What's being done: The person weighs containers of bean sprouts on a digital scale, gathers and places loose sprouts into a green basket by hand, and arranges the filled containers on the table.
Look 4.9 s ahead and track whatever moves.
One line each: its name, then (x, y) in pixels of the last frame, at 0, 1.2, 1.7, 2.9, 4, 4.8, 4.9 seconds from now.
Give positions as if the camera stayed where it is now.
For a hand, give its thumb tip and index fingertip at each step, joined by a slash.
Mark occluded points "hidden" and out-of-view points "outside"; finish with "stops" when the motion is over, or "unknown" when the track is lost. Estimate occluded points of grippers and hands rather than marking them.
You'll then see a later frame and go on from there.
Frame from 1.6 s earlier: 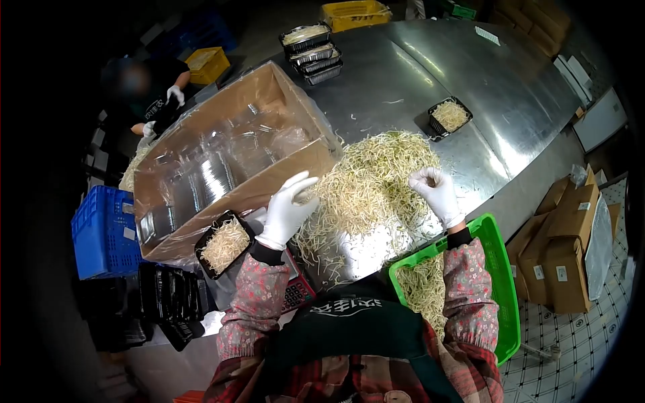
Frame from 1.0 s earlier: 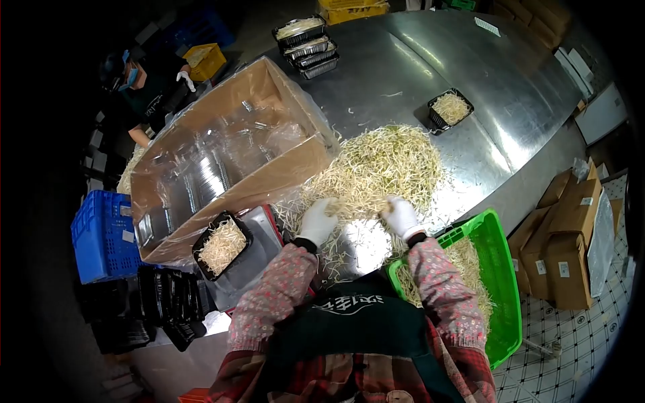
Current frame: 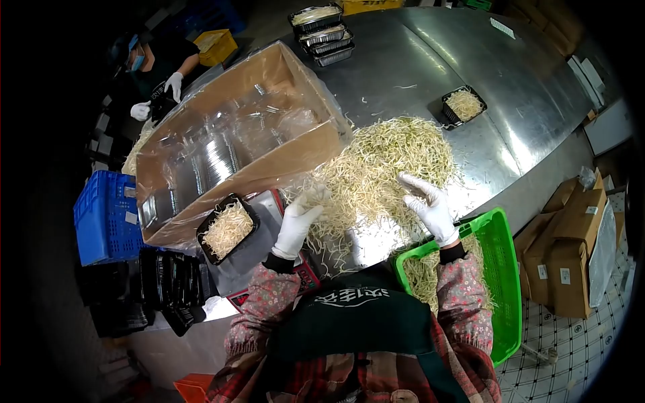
pile of loose bean sprouts: (381, 174) (392, 166) (393, 163) (396, 166) (416, 149) (400, 164) (401, 161)
left hand: (319, 206)/(322, 187) (340, 196)/(335, 176) (393, 148)/(366, 157) (392, 153)/(361, 146) (377, 113)/(379, 101) (385, 186)/(383, 152) (387, 182)/(390, 159)
right hand: (405, 201)/(403, 176) (364, 238)/(360, 218) (412, 144)/(427, 138) (415, 156)/(437, 143) (472, 120)/(474, 102) (424, 189)/(445, 157) (419, 184)/(426, 163)

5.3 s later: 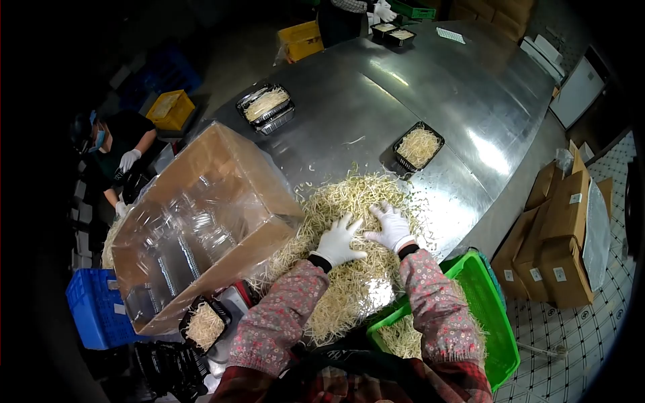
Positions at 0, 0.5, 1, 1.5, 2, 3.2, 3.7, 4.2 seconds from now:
pile of loose bean sprouts: (351, 237) (350, 238) (351, 245) (346, 245) (342, 249) (317, 283) (326, 262) (331, 253)
left hand: (362, 252)/(360, 222) (357, 214)/(353, 194) (347, 231)/(342, 208) (339, 278)/(337, 240) (326, 331)/(322, 293) (265, 309)/(265, 291) (276, 306)/(264, 286) (307, 313)/(304, 300)
right hand: (369, 232)/(374, 209) (372, 188)/(379, 169) (365, 216)/(370, 195) (371, 272)/(376, 235) (344, 324)/(327, 291) (321, 291)/(309, 281) (364, 273)/(365, 254) (311, 313)/(301, 294)

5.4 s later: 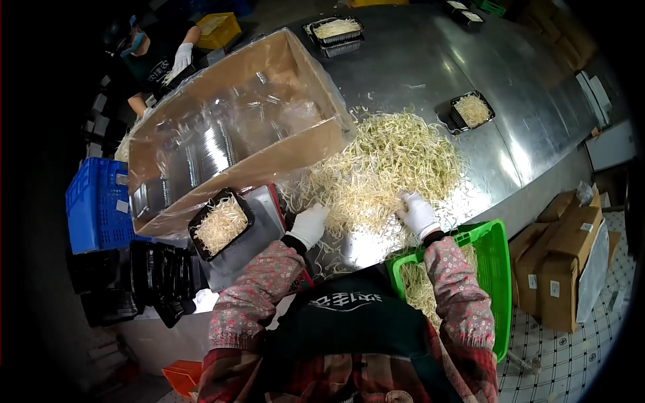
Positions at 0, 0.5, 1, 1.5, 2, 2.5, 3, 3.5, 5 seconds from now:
black plastic tray with sprouts: (144, 272) (144, 272) (144, 272) (144, 272) (144, 272) (144, 272) (115, 262) (325, 215) (146, 272)
pile of loose bean sprouts: (385, 171) (386, 173) (394, 163) (388, 166) (383, 170) (373, 179) (366, 188) (382, 185) (327, 212)
left hand: (320, 226)/(327, 208) (342, 246)/(345, 214) (353, 197)/(357, 182) (340, 216)/(343, 190) (333, 251)/(334, 231) (159, 303)/(134, 303) (139, 303)/(136, 306) (303, 247)/(295, 245) (159, 301)/(151, 301)
right hand: (398, 212)/(400, 190) (374, 219)/(391, 181) (378, 205)/(377, 185) (378, 200)/(384, 177) (361, 204)/(367, 172) (372, 187)/(372, 169) (376, 179)/(377, 162) (356, 233)/(342, 192) (290, 193)/(287, 186)

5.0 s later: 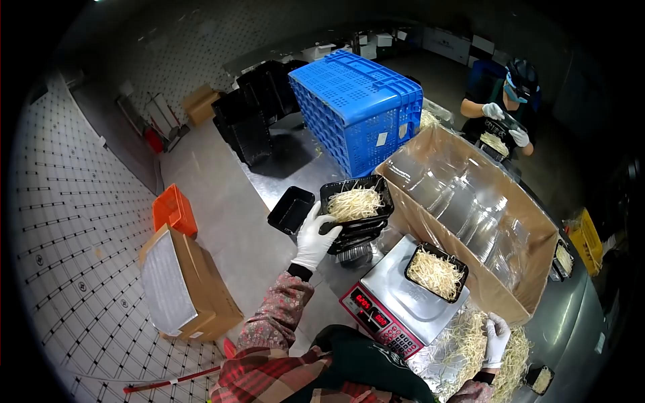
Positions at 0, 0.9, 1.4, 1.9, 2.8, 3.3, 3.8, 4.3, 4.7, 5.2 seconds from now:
black plastic tray: (291, 210) (293, 210) (276, 200) (258, 178) (320, 171) (443, 270) (491, 279) (456, 263) (454, 261) (480, 350)
pile of loose bean sprouts: (491, 353) (494, 351) (496, 358) (503, 369) (499, 371) (496, 371) (505, 365) (497, 366) stops
left hand: (338, 230)/(332, 219) (302, 231)/(299, 226) (281, 214)/(272, 213) (269, 205)/(255, 200) (324, 217)/(325, 197) (417, 308)/(427, 302) (475, 313)/(480, 306) (441, 297)/(448, 289) (430, 293)/(440, 285) (464, 358)/(468, 354)
right hand: (489, 322)/(490, 316) (488, 336)/(490, 331) (456, 324)/(477, 314) (499, 355)/(512, 348) (480, 356)/(498, 352) (490, 347)/(501, 340) (482, 376)/(496, 363) (483, 332)/(497, 328) (444, 348)/(455, 337) (447, 374)/(461, 370)

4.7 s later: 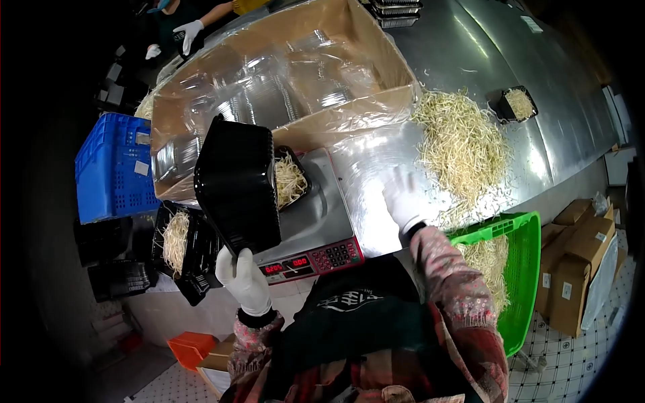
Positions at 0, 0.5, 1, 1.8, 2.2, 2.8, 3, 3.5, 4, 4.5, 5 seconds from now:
black plastic tray: (238, 186) (408, 175) (376, 154) stops
pile of loose bean sprouts: (461, 146) (461, 146) (461, 146) (467, 138) (464, 136) (470, 138) (468, 141) (479, 145) (473, 145) stops
left hand: (245, 252)/(238, 238) (393, 212)/(395, 202) (435, 229)/(444, 197) (455, 180)/(459, 175) (452, 164)/(456, 141) (453, 174)/(465, 165) (437, 193)/(449, 172) (452, 204)/(468, 188) (439, 201)/(465, 176) (440, 202)/(454, 191) (385, 176)/(388, 186)
right hand: (387, 197)/(383, 178) (411, 226)/(419, 206) (500, 272)/(521, 256) (471, 187)/(475, 171) (456, 167)/(463, 146) (472, 181)/(473, 173) (476, 195)/(485, 171) (488, 187)/(490, 169) (455, 215)/(474, 177) (469, 203)/(477, 185) (446, 203)/(467, 174)

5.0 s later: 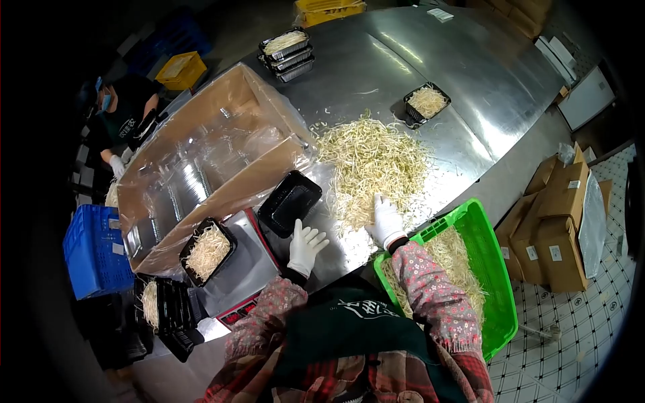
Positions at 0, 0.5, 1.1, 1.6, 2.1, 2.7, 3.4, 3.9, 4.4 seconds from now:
black plastic tray: (290, 204) (311, 203) (281, 200) stops
pile of loose bean sprouts: (372, 168) (371, 166) (371, 168) (371, 164) (376, 156) (378, 150) (382, 176) (382, 176) (388, 154)
small handful of bean sprouts: (361, 212) (349, 181) (283, 200) stops
large clump of bean sprouts: hidden hidden hidden hidden (377, 147) (384, 133) (529, 220) hidden hidden
left hand: (296, 220)/(310, 227) (298, 223)/(300, 223) (294, 228)/(297, 227) (366, 239)/(348, 202) (364, 150)/(358, 130) (378, 143)/(370, 141) (523, 226)/(521, 209) (373, 230)/(348, 191) (382, 166)/(375, 132)
right hand: (367, 226)/(379, 192) (350, 193)/(345, 167) (362, 214)/(360, 210) (383, 238)/(374, 192) (388, 158)/(397, 136) (385, 143)/(392, 147) (531, 224)/(534, 219) (490, 203)/(497, 190) (428, 157)/(430, 157)

